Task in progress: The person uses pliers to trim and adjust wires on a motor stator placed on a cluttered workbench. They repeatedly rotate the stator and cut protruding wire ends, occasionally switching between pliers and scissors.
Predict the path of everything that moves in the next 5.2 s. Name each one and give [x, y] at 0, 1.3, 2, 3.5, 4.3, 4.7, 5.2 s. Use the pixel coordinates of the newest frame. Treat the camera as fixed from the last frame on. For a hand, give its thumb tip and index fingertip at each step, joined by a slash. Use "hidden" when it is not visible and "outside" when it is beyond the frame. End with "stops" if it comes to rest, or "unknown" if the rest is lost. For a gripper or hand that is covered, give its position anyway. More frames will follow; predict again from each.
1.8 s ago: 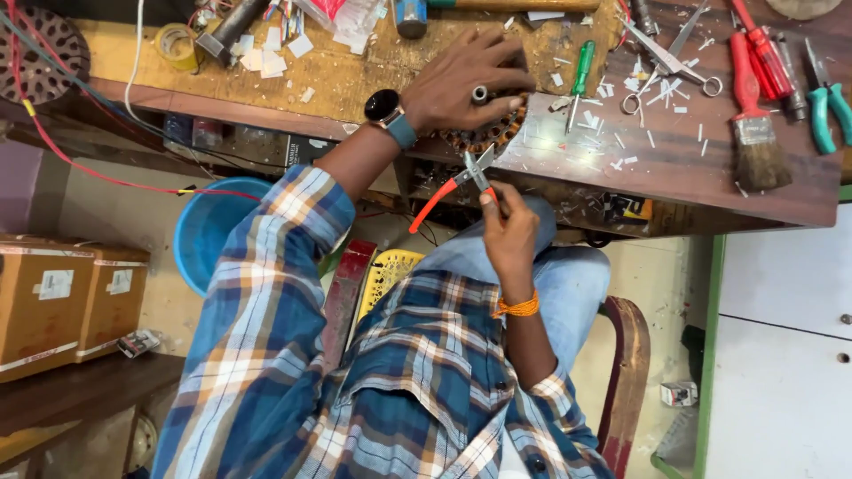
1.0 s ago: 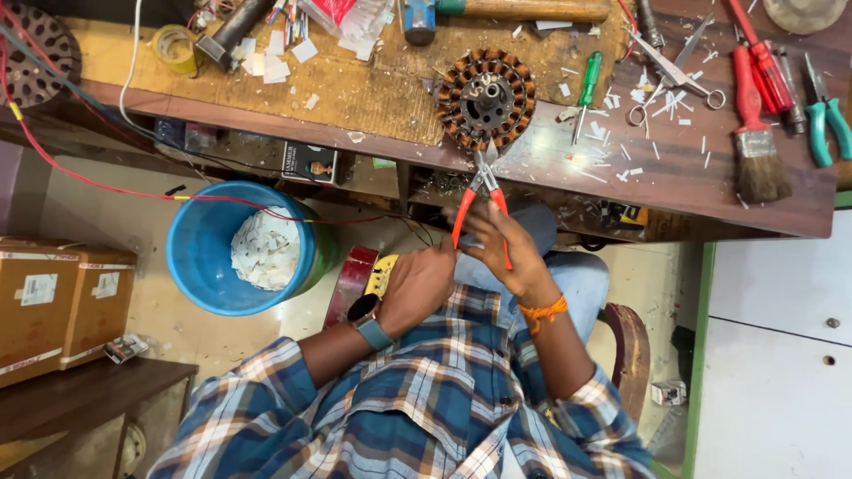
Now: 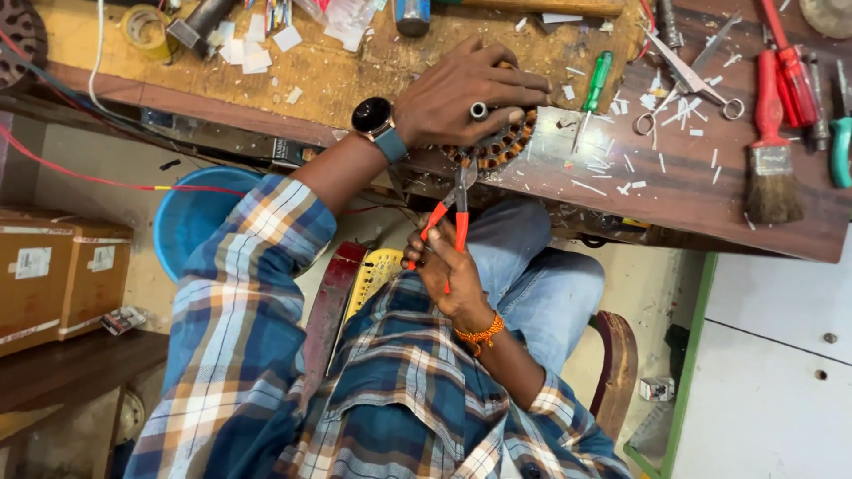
orange-handled cutting pliers: [455, 210] [532, 205] [470, 187] [470, 189] [484, 193] [488, 194] [474, 215]
copper-wound motor stator: [487, 122] [478, 90] [478, 90] [493, 118] stops
left hand: [518, 113]/[543, 94] [481, 211]/[507, 225] [468, 112]/[463, 11] [537, 98]/[533, 83] [439, 252]/[438, 240] [443, 267]/[442, 248] [512, 156]/[509, 52]
right hand: [430, 233]/[423, 227] [538, 228]/[531, 203] [496, 209]/[482, 198] [482, 205]/[486, 210] [500, 221]/[493, 204] [494, 222]/[458, 221] [462, 240]/[443, 236]

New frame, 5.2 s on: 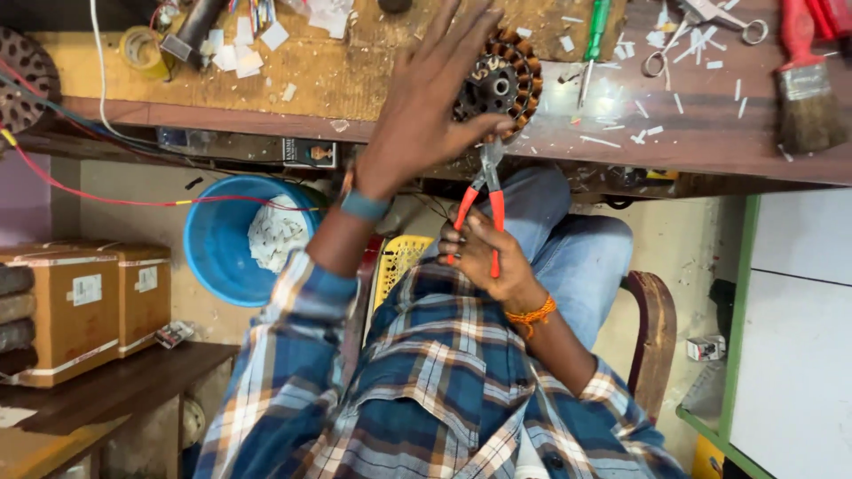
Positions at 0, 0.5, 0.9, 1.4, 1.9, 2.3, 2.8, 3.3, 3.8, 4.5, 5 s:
orange-handled cutting pliers: [485, 192] [478, 193] [483, 195] [497, 167] [512, 169] [534, 229] [549, 174] [481, 167] [483, 166] [473, 167] [479, 162]
copper-wound motor stator: [493, 85] [500, 99] [501, 96] [497, 73] [495, 83] [483, 67] [483, 67] [483, 67] [483, 76] [481, 86] [469, 82]
left hand: [513, 125]/[496, 15] [512, 86]/[531, 33] [515, 85]/[550, 32] [517, 62]/[532, 15] [516, 66]/[532, 20] [467, 70]/[456, 22] [504, 193]/[512, 238] [486, 73]/outside [494, 62]/[515, 22] [494, 73]/[520, 34] [473, 57]/[506, 26]
right hand: [475, 219]/[456, 217] [461, 214]/[451, 218] [461, 221]/[467, 232] [482, 199]/[477, 215] [519, 202]/[523, 188] [522, 246]/[522, 225] [564, 201]/[564, 174] [513, 193]/[498, 190] [523, 192]/[502, 182] [505, 180]/[499, 178] [517, 173]/[515, 161]

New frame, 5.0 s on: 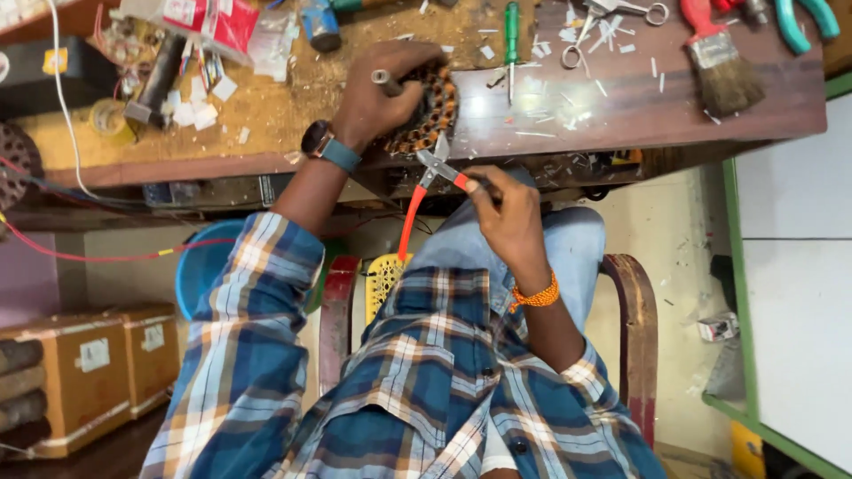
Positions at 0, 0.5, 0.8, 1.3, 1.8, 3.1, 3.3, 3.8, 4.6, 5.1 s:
orange-handled cutting pliers: [434, 176] [445, 186] [450, 188] [483, 222] [480, 235] [455, 197] [454, 194] [442, 189] [450, 206] [464, 202]
copper-wound motor stator: [413, 105] [422, 105] [420, 101] [420, 101] [427, 94] [435, 107] [439, 106] [431, 111] [433, 116] [446, 120]
left hand: [413, 83]/[437, 50] [439, 102]/[402, 35] [428, 249]/[419, 240] [374, 236]/[370, 227] [420, 52]/[427, 22] [456, 117]/[453, 46] [476, 93]/[456, 54] [452, 87]/[440, 50] [433, 99]/[447, 55] [445, 104]/[452, 55]
right hand: [470, 180]/[469, 170] [488, 200]/[471, 191] [490, 210]/[478, 194] [504, 237]/[496, 219] [511, 237]/[487, 224] [481, 205]/[464, 191] [474, 209]/[463, 190] [453, 193]/[457, 184] [464, 219]/[459, 193] [484, 217]/[477, 193]

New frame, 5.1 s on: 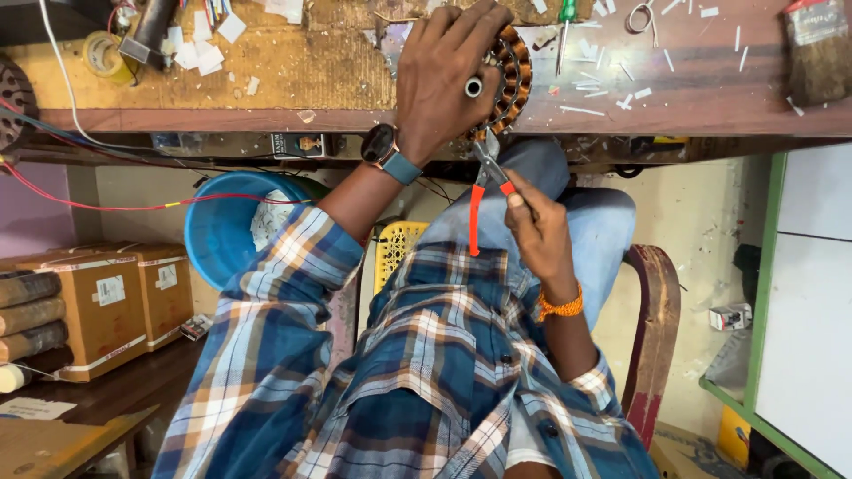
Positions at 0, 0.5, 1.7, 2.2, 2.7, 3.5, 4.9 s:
orange-handled cutting pliers: [489, 178] [478, 173] [488, 169] [498, 164] [489, 168] [601, 218] [494, 143]
copper-wound motor stator: [479, 85] [483, 94] [477, 59] [477, 59] [496, 64] [473, 64] hidden
left hand: [480, 65]/[496, 7] [480, 70]/[505, 22] [462, 239]/[456, 234] [457, 129]/[425, 64] [507, 43]/outside [471, 73]/[446, 13] unknown
right hand: [508, 197]/[503, 169] [490, 178]/[494, 155] [503, 200]/[498, 169] [495, 195]/[472, 201] [478, 204]/[466, 207] [584, 234]/[572, 218] [524, 179]/[525, 148]

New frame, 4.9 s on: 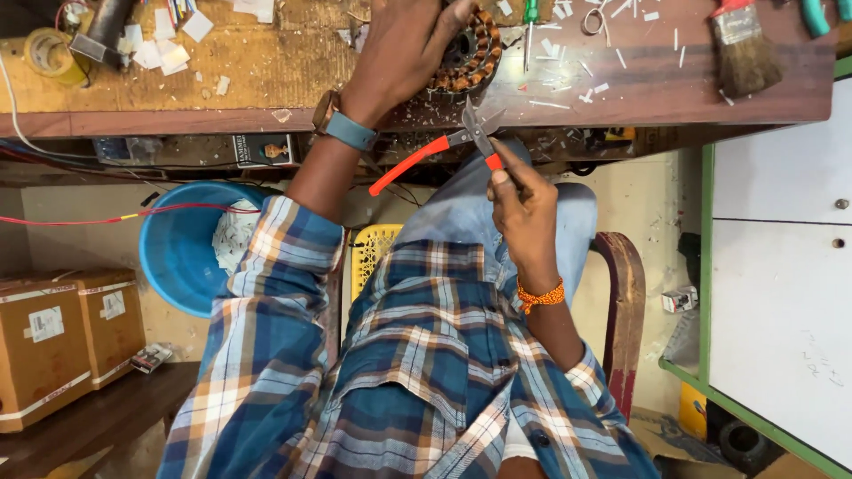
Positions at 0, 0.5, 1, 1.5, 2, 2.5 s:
orange-handled cutting pliers: [463, 141] [462, 154] [457, 160] [454, 167] [455, 168] [444, 158]
right hand: [494, 174]/[493, 145] [489, 186]/[489, 158] [482, 191]/[481, 165] [476, 196]/[477, 171] [479, 198]/[478, 171] [472, 168]/[466, 169]

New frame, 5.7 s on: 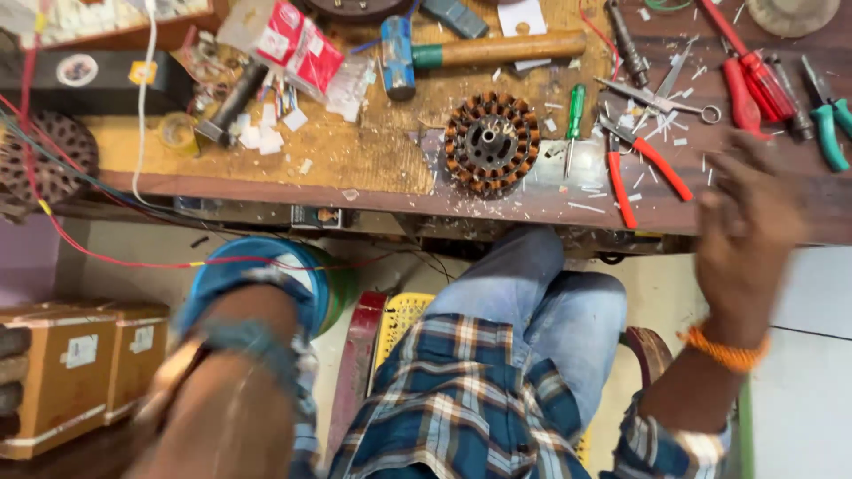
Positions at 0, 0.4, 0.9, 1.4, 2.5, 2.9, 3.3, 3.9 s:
orange-handled cutting pliers: [634, 157] [621, 148] [545, 246] [494, 225] [471, 221] [483, 222] [485, 219] [497, 224]
left hand: outside [486, 266]/[498, 256] [517, 263]/[529, 256] [499, 156]/[493, 68] [527, 128]/[526, 108] [535, 139]/[535, 108] [540, 149]/[541, 86] [468, 280]/[454, 275]
right hand: [703, 192]/[711, 162] [650, 158]/[653, 124] [564, 276]/[560, 247] [521, 250]/[517, 224] [499, 235]/[508, 222] [509, 240]/[512, 213] [510, 239]/[506, 213] [512, 249]/[510, 220]

